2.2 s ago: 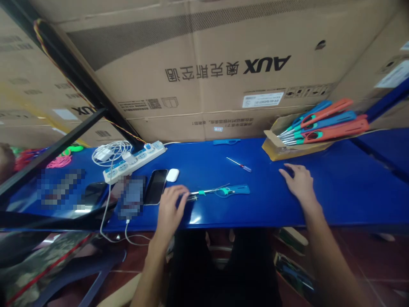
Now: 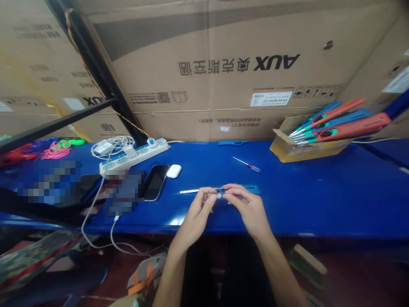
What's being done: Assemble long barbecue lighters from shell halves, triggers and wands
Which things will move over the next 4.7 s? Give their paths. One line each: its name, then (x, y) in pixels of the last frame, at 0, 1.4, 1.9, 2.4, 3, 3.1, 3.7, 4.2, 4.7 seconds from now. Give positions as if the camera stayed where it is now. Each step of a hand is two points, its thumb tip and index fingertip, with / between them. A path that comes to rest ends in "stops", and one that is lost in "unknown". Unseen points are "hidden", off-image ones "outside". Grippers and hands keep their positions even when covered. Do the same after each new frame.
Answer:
small clear gas reservoir: (216, 195) (214, 200) (215, 198) (225, 200) (248, 156) (246, 151) (249, 180) (245, 177) (242, 175)
left hand: (212, 194)/(216, 193) (216, 198)/(217, 199) (216, 196)/(218, 197) (219, 196)/(226, 202) (237, 181)/(227, 182) (236, 184)/(228, 184) (228, 183)/(230, 187) (229, 180)/(234, 180) (233, 179)/(233, 182)
right hand: (224, 194)/(223, 195) (224, 197)/(224, 207) (225, 194)/(223, 203) (220, 205)/(213, 196) (244, 162)/(245, 160) (241, 156)/(242, 155) (249, 188)/(249, 184) (240, 183)/(244, 180) (237, 181)/(239, 178)

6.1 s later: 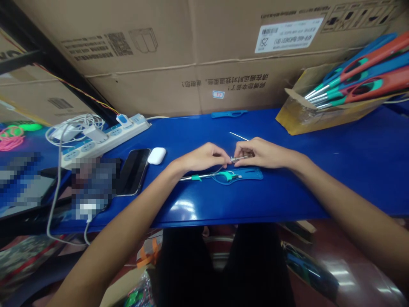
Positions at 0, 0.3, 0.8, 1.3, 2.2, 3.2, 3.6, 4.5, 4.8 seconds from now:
small clear gas reservoir: (240, 159) (240, 158) (241, 157) (243, 156) (242, 159) (240, 158) (240, 159) (244, 170) (245, 172)
blue lighter body with metal wand and green trigger: (222, 175) (222, 175) (222, 175) (222, 175) (222, 175) (222, 175) (222, 175) (214, 180) (218, 179)
left hand: (229, 162)/(230, 168) (230, 161)/(231, 166) (234, 161)/(233, 165) (233, 160)/(232, 164) (230, 162)/(232, 165) (229, 162)/(232, 165) (232, 164)/(232, 165) (209, 185)/(211, 176) (222, 185)/(220, 172)
right hand: (234, 167)/(238, 162) (235, 166)/(238, 161) (236, 164)/(240, 159) (237, 164)/(240, 159) (236, 167)/(239, 162) (234, 166)/(237, 161) (233, 166)/(237, 162) (239, 174)/(237, 170) (240, 175)/(237, 171)

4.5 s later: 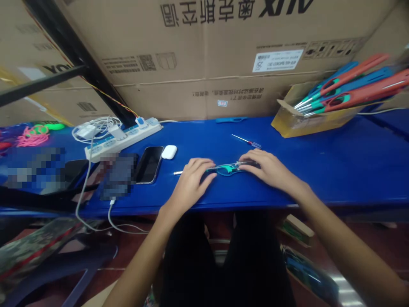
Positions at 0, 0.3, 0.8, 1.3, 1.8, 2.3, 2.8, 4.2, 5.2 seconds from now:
left hand: (216, 174)/(217, 167) (227, 175)/(225, 165) (228, 176)/(226, 166) (228, 176)/(225, 170) (227, 178)/(227, 172) (231, 182)/(225, 173) (229, 181)/(225, 171) (222, 179)/(219, 173) (219, 178)/(216, 172)
right hand: (240, 167)/(239, 164) (241, 167)/(239, 165) (242, 166)/(238, 164) (244, 166)/(238, 163) (246, 171)/(239, 168) (245, 173)/(236, 170) (243, 176)/(237, 174) (239, 161)/(233, 155) (236, 177)/(230, 172)

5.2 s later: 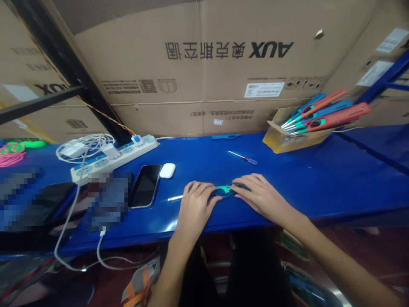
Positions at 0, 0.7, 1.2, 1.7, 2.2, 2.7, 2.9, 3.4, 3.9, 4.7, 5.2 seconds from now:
blue lighter shell half: (225, 136) (225, 136) (223, 138) (235, 170) (245, 191) (265, 179) (265, 179) (261, 180) (248, 187) (238, 189) (234, 191)
left hand: (220, 196)/(217, 190) (223, 198)/(218, 188) (213, 188)/(212, 181) (208, 188)/(201, 169) (213, 191)/(218, 181) (222, 198)/(221, 188) (221, 197)/(222, 188) (226, 199)/(221, 189) (226, 198)/(219, 183) (212, 191)/(214, 188) (210, 191)/(212, 190)
right hand: (238, 195)/(231, 190) (228, 143)/(222, 137) (226, 140)/(224, 141) (235, 176)/(233, 172) (253, 199)/(254, 181) (269, 181)/(272, 177) (269, 183)/(271, 178) (265, 181)/(267, 178) (254, 189)/(256, 181) (245, 192)/(243, 184) (243, 192)/(239, 184)

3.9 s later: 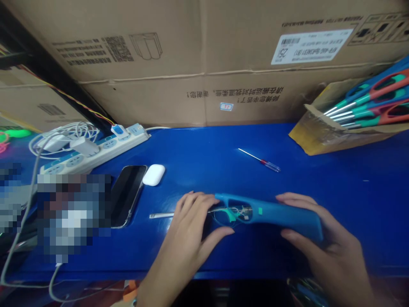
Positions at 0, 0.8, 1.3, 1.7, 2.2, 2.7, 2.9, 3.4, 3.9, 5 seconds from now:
blue lighter shell half: (266, 212) (250, 220) (245, 221) (244, 221) (244, 220) (243, 218) (243, 218) (246, 223) (247, 240) (264, 241)
left hand: (229, 227)/(222, 202) (210, 213)/(213, 209) (208, 212)/(211, 208) (207, 212)/(211, 207) (209, 213)/(212, 208) (210, 211)/(213, 207) (210, 211)/(213, 207) (210, 212)/(211, 207) (220, 224)/(230, 213) (206, 259)/(213, 237)
right hand: (277, 221)/(281, 206) (261, 221)/(258, 205) (257, 220)/(251, 203) (257, 220)/(248, 202) (258, 219)/(249, 200) (256, 219)/(249, 204) (256, 219)/(248, 202) (258, 221)/(245, 200) (254, 222)/(245, 216) (271, 234)/(275, 243)

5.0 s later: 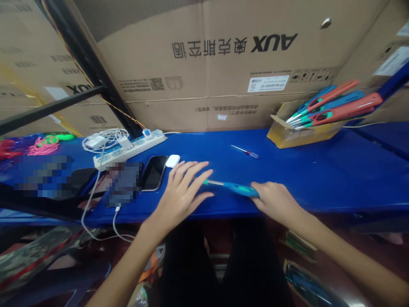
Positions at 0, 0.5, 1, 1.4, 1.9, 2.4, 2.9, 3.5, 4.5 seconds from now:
blue lighter body with metal wand and green trigger: (228, 186) (225, 190) (224, 193) (230, 195) (239, 200) (245, 208) (245, 209) (244, 206) (247, 211)
blue lighter shell half: (245, 190) (241, 201) (241, 208) (241, 221) (245, 245) (243, 217) (241, 214) (241, 210) (242, 216)
left hand: (211, 194)/(215, 176) (210, 191)/(211, 172) (222, 189)/(229, 189) (231, 191)/(241, 188) (247, 196)/(257, 203) (250, 215)/(248, 223) (253, 217)/(249, 219) (246, 214)/(243, 217) (251, 219)/(244, 224)
right hand: (251, 192)/(255, 199) (230, 206)/(245, 219) (227, 213)/(234, 223) (230, 214)/(228, 231) (241, 221)/(226, 238) (277, 185)/(261, 185) (257, 184)/(253, 187) (259, 184)/(256, 190) (262, 191)/(267, 199)

